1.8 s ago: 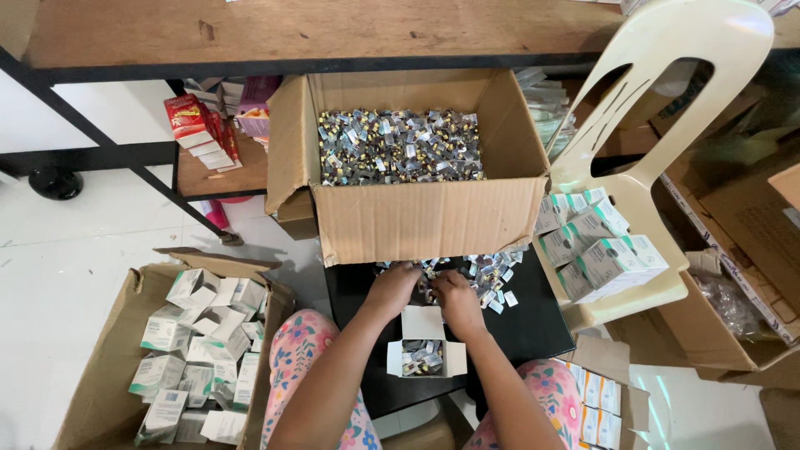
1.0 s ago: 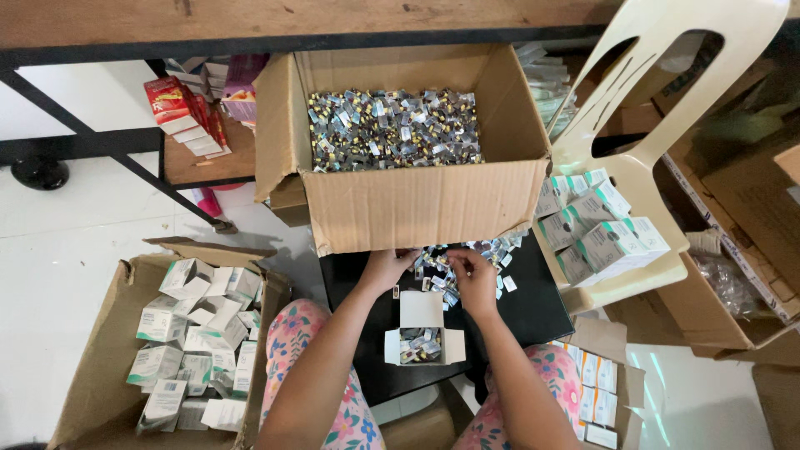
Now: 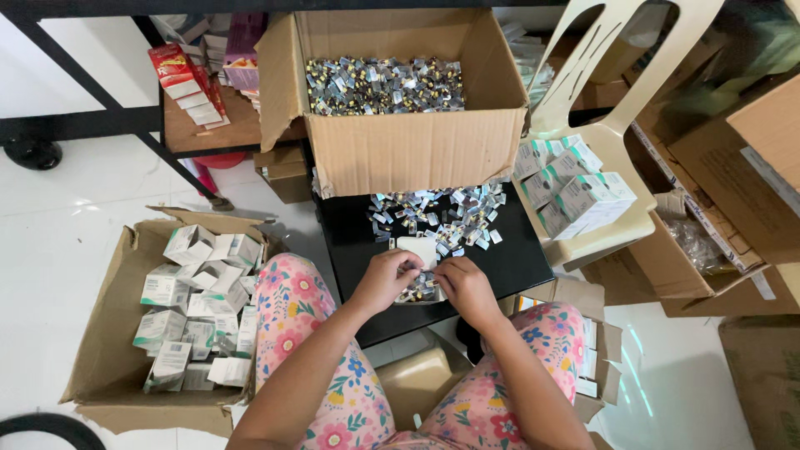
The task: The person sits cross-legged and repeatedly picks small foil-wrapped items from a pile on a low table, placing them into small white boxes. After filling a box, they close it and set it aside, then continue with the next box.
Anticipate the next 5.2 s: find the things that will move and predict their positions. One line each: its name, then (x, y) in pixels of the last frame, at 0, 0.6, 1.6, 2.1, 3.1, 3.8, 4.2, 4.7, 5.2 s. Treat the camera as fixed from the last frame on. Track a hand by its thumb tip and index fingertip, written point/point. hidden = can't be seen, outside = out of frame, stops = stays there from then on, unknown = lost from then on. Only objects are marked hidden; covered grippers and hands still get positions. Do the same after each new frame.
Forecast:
left hand: (419, 272)/(419, 265) (416, 268)/(417, 259) (421, 274)/(425, 268) (393, 232)/(393, 223) (394, 220)/(405, 206) (404, 257)/(411, 246) (400, 236)/(404, 222) (402, 236)/(404, 232) (403, 228)/(405, 216)
right hand: (437, 278)/(438, 273) (439, 272)/(442, 267) (458, 254)/(458, 248) (457, 239)/(457, 228) (451, 226)/(450, 224) (429, 273)/(427, 264) (449, 243)/(451, 228) (437, 230)/(436, 219) (449, 231)/(450, 221)

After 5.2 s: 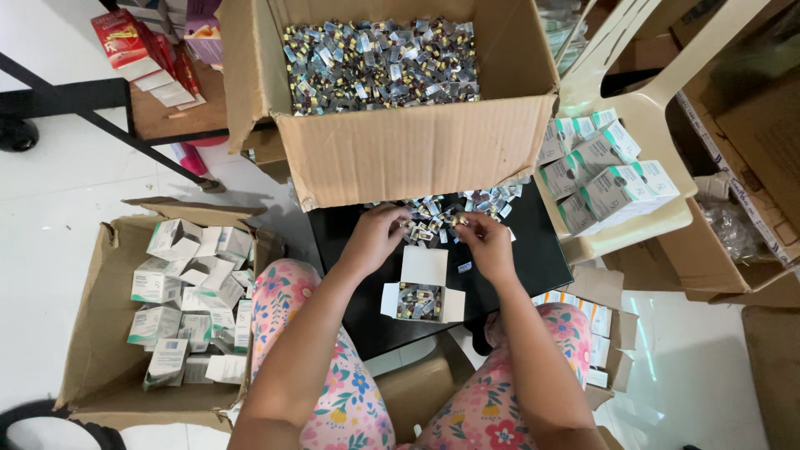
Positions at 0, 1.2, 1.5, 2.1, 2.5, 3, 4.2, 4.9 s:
small foil-wrapped capsule: hidden (480, 222) (475, 216) (472, 220) (468, 220) (458, 217) (471, 221) (440, 283)
left hand: (406, 229)/(408, 217) (419, 285)/(424, 270) (418, 275)/(427, 264) (417, 296)/(434, 276) (392, 225)/(395, 214) (405, 231)/(403, 216) (405, 232)/(404, 219) (393, 240)/(394, 228)
right hand: (458, 228)/(460, 216) (478, 228)/(478, 219) (473, 222)/(472, 210) (472, 224)/(470, 212) (467, 223)/(467, 211) (458, 221)/(457, 209) (469, 224)/(468, 212) (443, 293)/(439, 276)

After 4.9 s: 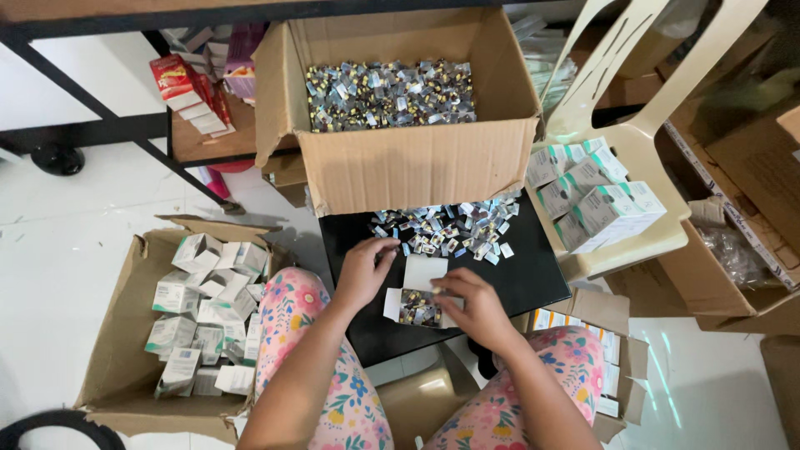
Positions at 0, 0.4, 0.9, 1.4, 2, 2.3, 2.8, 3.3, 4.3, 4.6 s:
small foil-wrapped capsule: hidden hidden hidden (451, 244) (445, 273) hidden hidden hidden hidden hidden
small foil-wrapped capsule: hidden hidden hidden hidden hidden hidden (494, 249) (434, 295) hidden hidden
left hand: (395, 252)/(396, 241) (420, 302)/(422, 284) (412, 253)/(416, 239) (401, 245)/(409, 241) (394, 237)/(401, 227) (406, 251)/(405, 239) (427, 303)/(437, 295) (413, 280)/(419, 271) (403, 246)/(404, 237) (404, 252)/(405, 242)
right hand: (439, 301)/(436, 285) (480, 256)/(479, 247) (449, 266)/(451, 247) (457, 249)/(458, 239) (452, 282)/(450, 270) (475, 252)/(476, 242) (477, 244)/(478, 236) (443, 306)/(442, 290) (452, 255)/(449, 242) (443, 254)/(442, 245)

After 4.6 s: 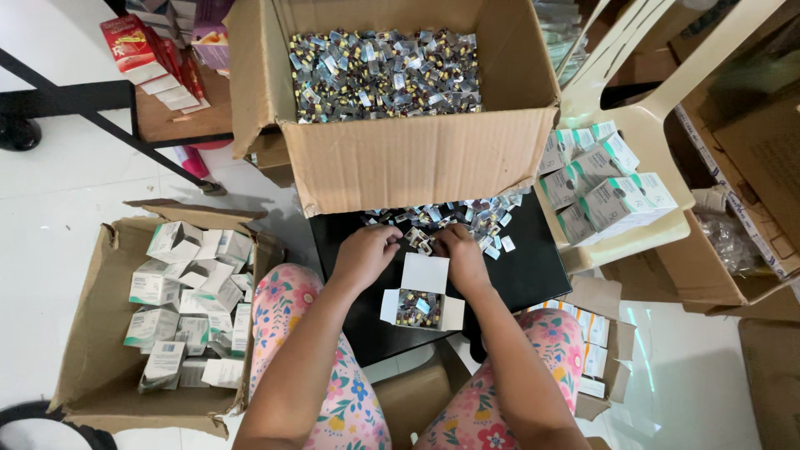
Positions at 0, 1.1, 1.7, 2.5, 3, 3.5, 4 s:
right hand: (438, 246)/(437, 237) (431, 294)/(428, 277) (444, 240)/(444, 230) (472, 263)/(478, 252) (447, 291)/(442, 279) (440, 240)/(435, 231) (444, 262)/(446, 256)

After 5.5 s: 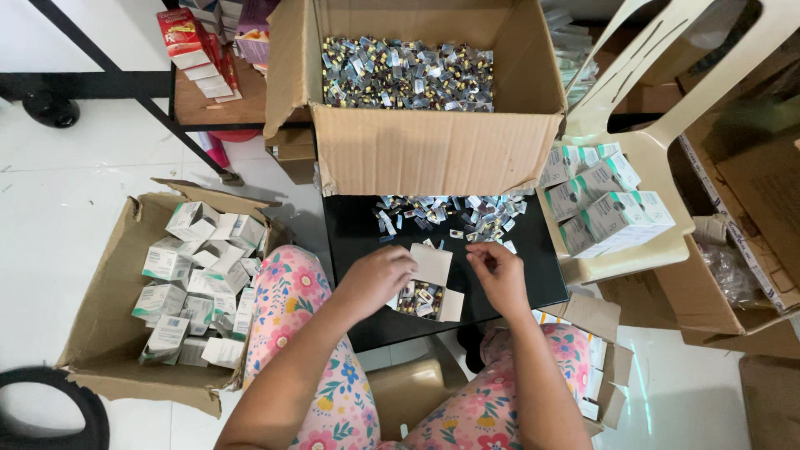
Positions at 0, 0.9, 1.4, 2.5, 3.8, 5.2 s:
left hand: (410, 277)/(412, 272) (385, 230)/(385, 226) (409, 255)/(408, 250) (400, 298)/(419, 259) (407, 239)/(407, 229) (406, 311)/(407, 260)
right hand: (470, 257)/(469, 248) (455, 248)/(445, 234) (446, 250)/(442, 242) (439, 283)/(437, 271) (440, 242)/(441, 239) (424, 299)/(427, 293)

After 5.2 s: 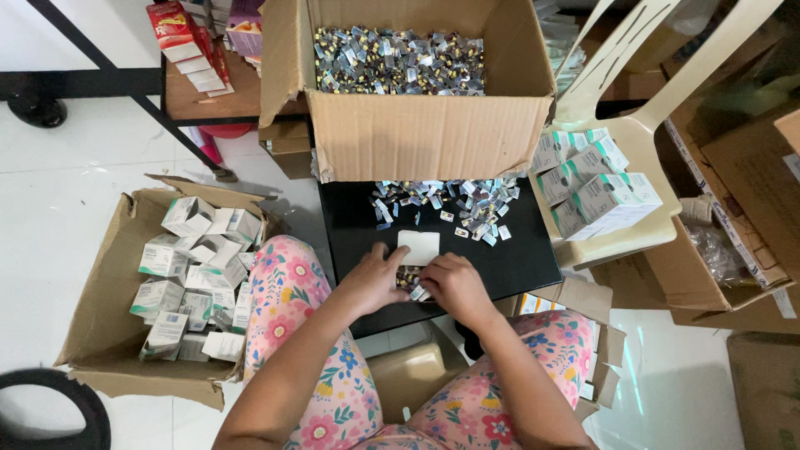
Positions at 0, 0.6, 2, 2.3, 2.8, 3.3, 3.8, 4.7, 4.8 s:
small white box with green trim: (415, 278) (412, 274) (416, 272) (417, 267) (421, 260) (576, 177) (630, 109) (627, 137) (627, 137)
left hand: (406, 297)/(406, 248) (401, 301)/(407, 247) (396, 264)/(406, 257) (397, 275)/(404, 259) (413, 281)/(419, 260) (568, 191)/(568, 170) (611, 118)/(643, 83) (636, 163)/(670, 148) (602, 214)/(631, 196)
right hand: (424, 285)/(427, 279) (412, 292)/(404, 278) (427, 299)/(426, 277) (427, 289)/(421, 279) (427, 285)/(427, 269) (588, 224)/(590, 219) (600, 233)/(608, 228) (580, 229)/(583, 223) (565, 224)/(570, 220)

